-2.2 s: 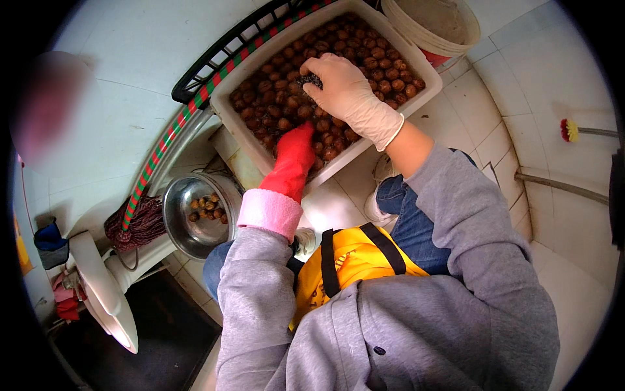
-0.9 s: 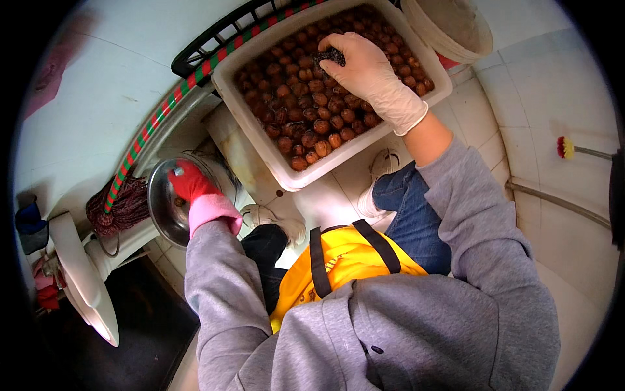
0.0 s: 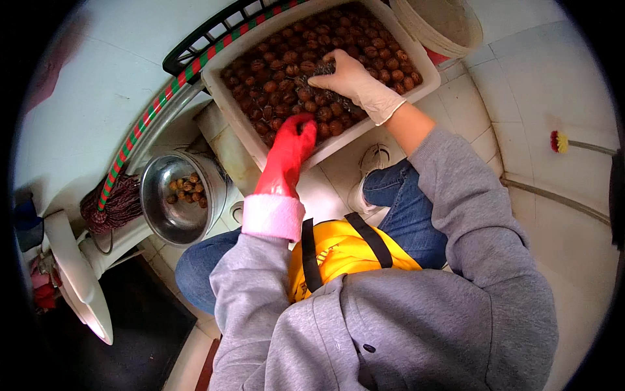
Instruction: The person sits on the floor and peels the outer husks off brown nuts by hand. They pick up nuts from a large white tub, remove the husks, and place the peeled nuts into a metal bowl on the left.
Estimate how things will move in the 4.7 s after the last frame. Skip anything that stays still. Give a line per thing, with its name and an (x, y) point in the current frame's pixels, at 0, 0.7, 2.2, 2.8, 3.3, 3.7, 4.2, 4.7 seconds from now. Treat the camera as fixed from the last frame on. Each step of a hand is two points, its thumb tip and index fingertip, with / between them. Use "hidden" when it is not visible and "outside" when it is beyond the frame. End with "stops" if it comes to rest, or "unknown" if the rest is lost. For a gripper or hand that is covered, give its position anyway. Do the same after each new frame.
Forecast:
steel wool scrubber: (323, 72) (289, 112) (323, 84) (308, 98) (304, 98) (310, 92) (290, 110) (335, 88)
brown walnut: (301, 127) hidden (303, 111) hidden hidden hidden hidden (294, 111)
left hand: (313, 123)/(308, 116) (278, 118)/(292, 106) (296, 112)/(293, 96) (297, 112)/(291, 101) (290, 114)/(292, 102) (289, 110)/(291, 97) (290, 114)/(288, 97) (285, 106)/(287, 97)
right hand: (313, 80)/(325, 61) (290, 117)/(292, 106) (322, 88)/(325, 76) (302, 107)/(300, 93) (297, 104)/(297, 93) (309, 94)/(310, 83) (296, 112)/(293, 99) (331, 91)/(334, 81)

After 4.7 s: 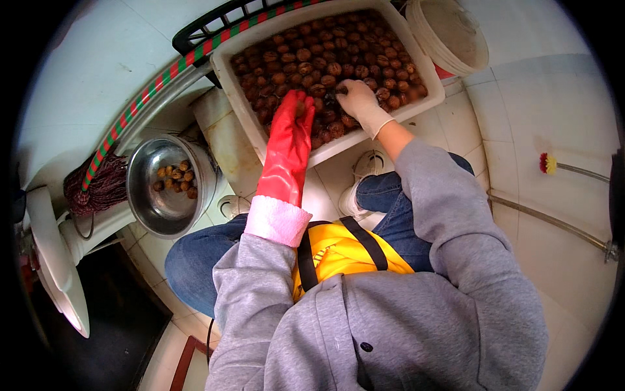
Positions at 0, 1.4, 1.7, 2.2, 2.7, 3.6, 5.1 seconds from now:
steel wool scrubber: (341, 91) (348, 92) (308, 104) (343, 93) (337, 87) (355, 67) (347, 63)
left hand: (292, 101)/(294, 93) (312, 111)/(298, 94) (313, 113)/(300, 97) (315, 104)/(301, 92) (321, 112)/(306, 94) (291, 105)/(308, 92) (184, 185)/(176, 175)
right hand: (337, 93)/(341, 84) (344, 94)/(345, 86) (312, 103)/(307, 96) (340, 98)/(341, 89) (342, 92)/(340, 84) (357, 69)/(354, 58) (345, 69)/(345, 57)

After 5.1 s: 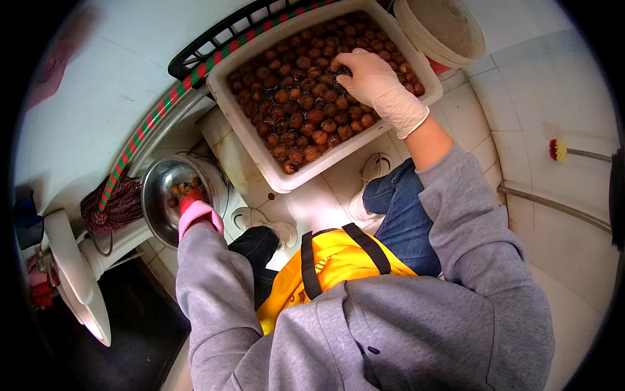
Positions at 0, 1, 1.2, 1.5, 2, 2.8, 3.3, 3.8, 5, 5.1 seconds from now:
steel wool scrubber: (341, 71) (340, 79) (351, 87) (335, 99) (326, 89) (322, 96) (302, 128) (347, 87) (311, 108) (302, 128)
brown walnut: hidden hidden hidden (297, 126) (310, 124) (308, 126) (305, 124) stops
left hand: (199, 196)/(191, 187) (305, 106)/(304, 96) (283, 117)/(294, 104) (278, 119)/(292, 106) (299, 116)/(313, 105) (320, 119)/(308, 106) (315, 124)/(300, 113) (315, 116)/(303, 105) (311, 120)/(299, 110) (312, 122)/(299, 111)
right hand: (339, 78)/(338, 65) (338, 86)/(343, 68) (347, 95)/(354, 75) (329, 106)/(332, 92) (328, 91)/(330, 80) (326, 95)/(323, 86) (304, 129)/(299, 121) (346, 91)/(351, 78) (309, 112)/(305, 101) (305, 126)/(300, 118)

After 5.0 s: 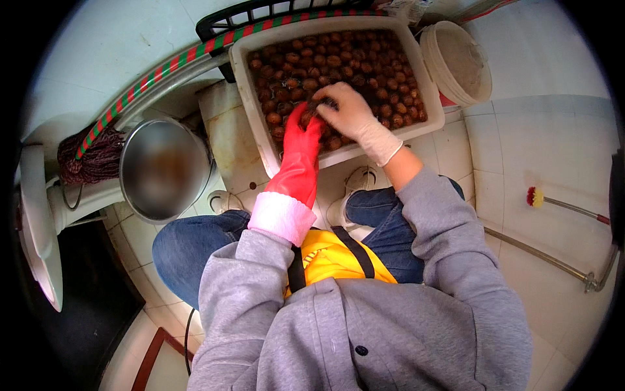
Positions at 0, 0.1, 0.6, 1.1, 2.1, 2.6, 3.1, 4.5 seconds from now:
steel wool scrubber: (323, 105) (309, 122) (351, 100) (363, 98) (335, 106) (363, 100) (341, 102) (340, 101)
brown walnut: (308, 118) (309, 119) (313, 121) (313, 119) (316, 115) (313, 120) (325, 121) (318, 116)
left hand: (319, 117)/(307, 104) (318, 119)/(307, 105) (324, 119)/(312, 110) (324, 115)/(316, 104) (325, 123)/(316, 100) (323, 118)/(312, 112) (336, 123)/(327, 112) (325, 120)/(315, 102)
right hand: (321, 109)/(319, 97) (312, 121)/(310, 112) (343, 102)/(343, 93) (359, 102)/(361, 97) (327, 111)/(328, 102) (357, 107)/(364, 94) (345, 107)/(341, 97) (334, 102)/(336, 93)

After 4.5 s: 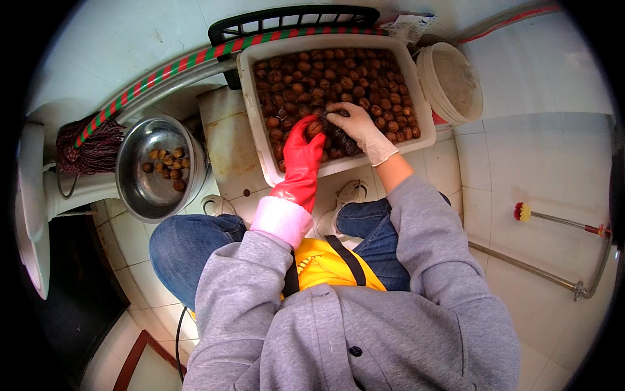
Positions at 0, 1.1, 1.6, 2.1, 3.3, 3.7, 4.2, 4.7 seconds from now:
steel wool scrubber: (335, 116) (369, 103) (360, 92) (354, 93) (354, 96) (356, 101) (348, 115) (312, 127)
brown walnut: (314, 129) (313, 130) (307, 115) (300, 95) hidden hidden hidden hidden
left hand: (320, 133)/(312, 116) (320, 134)/(310, 116) (318, 132)/(322, 125) (305, 110)/(319, 86) (283, 105)/(276, 101) (311, 145)/(300, 141) (286, 115)/(301, 106) (315, 133)/(314, 121)
right hand: (330, 116)/(332, 109) (374, 112)/(371, 94) (363, 102)/(364, 84) (359, 102)/(359, 84) (355, 103)/(357, 83) (355, 108)/(357, 88) (347, 124)/(356, 106) (311, 128)/(311, 118)

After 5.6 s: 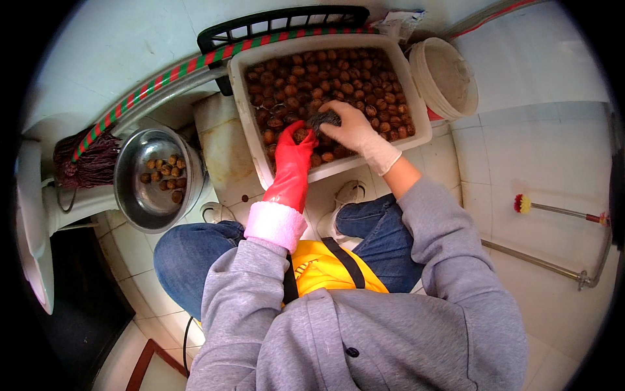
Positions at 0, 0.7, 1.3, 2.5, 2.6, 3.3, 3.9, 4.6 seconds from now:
steel wool scrubber: (325, 120) (350, 112) (320, 119) (335, 116) (336, 116) (325, 116) (330, 112) (325, 115)
brown walnut: (301, 136) (303, 131) (313, 138) (298, 127) (300, 128) (313, 136) (293, 134) (298, 132)
left hand: (313, 133)/(304, 124) (320, 132)/(310, 117) (322, 138)/(313, 126) (309, 126)/(298, 112) (309, 126)/(299, 112) (313, 138)/(310, 118) (306, 132)/(295, 117) (308, 130)/(297, 117)
right hand: (324, 128)/(324, 110) (352, 119)/(355, 105) (320, 122)/(320, 114) (336, 122)/(339, 107) (337, 121)/(340, 106) (322, 120)/(322, 112) (333, 120)/(341, 100) (323, 121)/(328, 108)

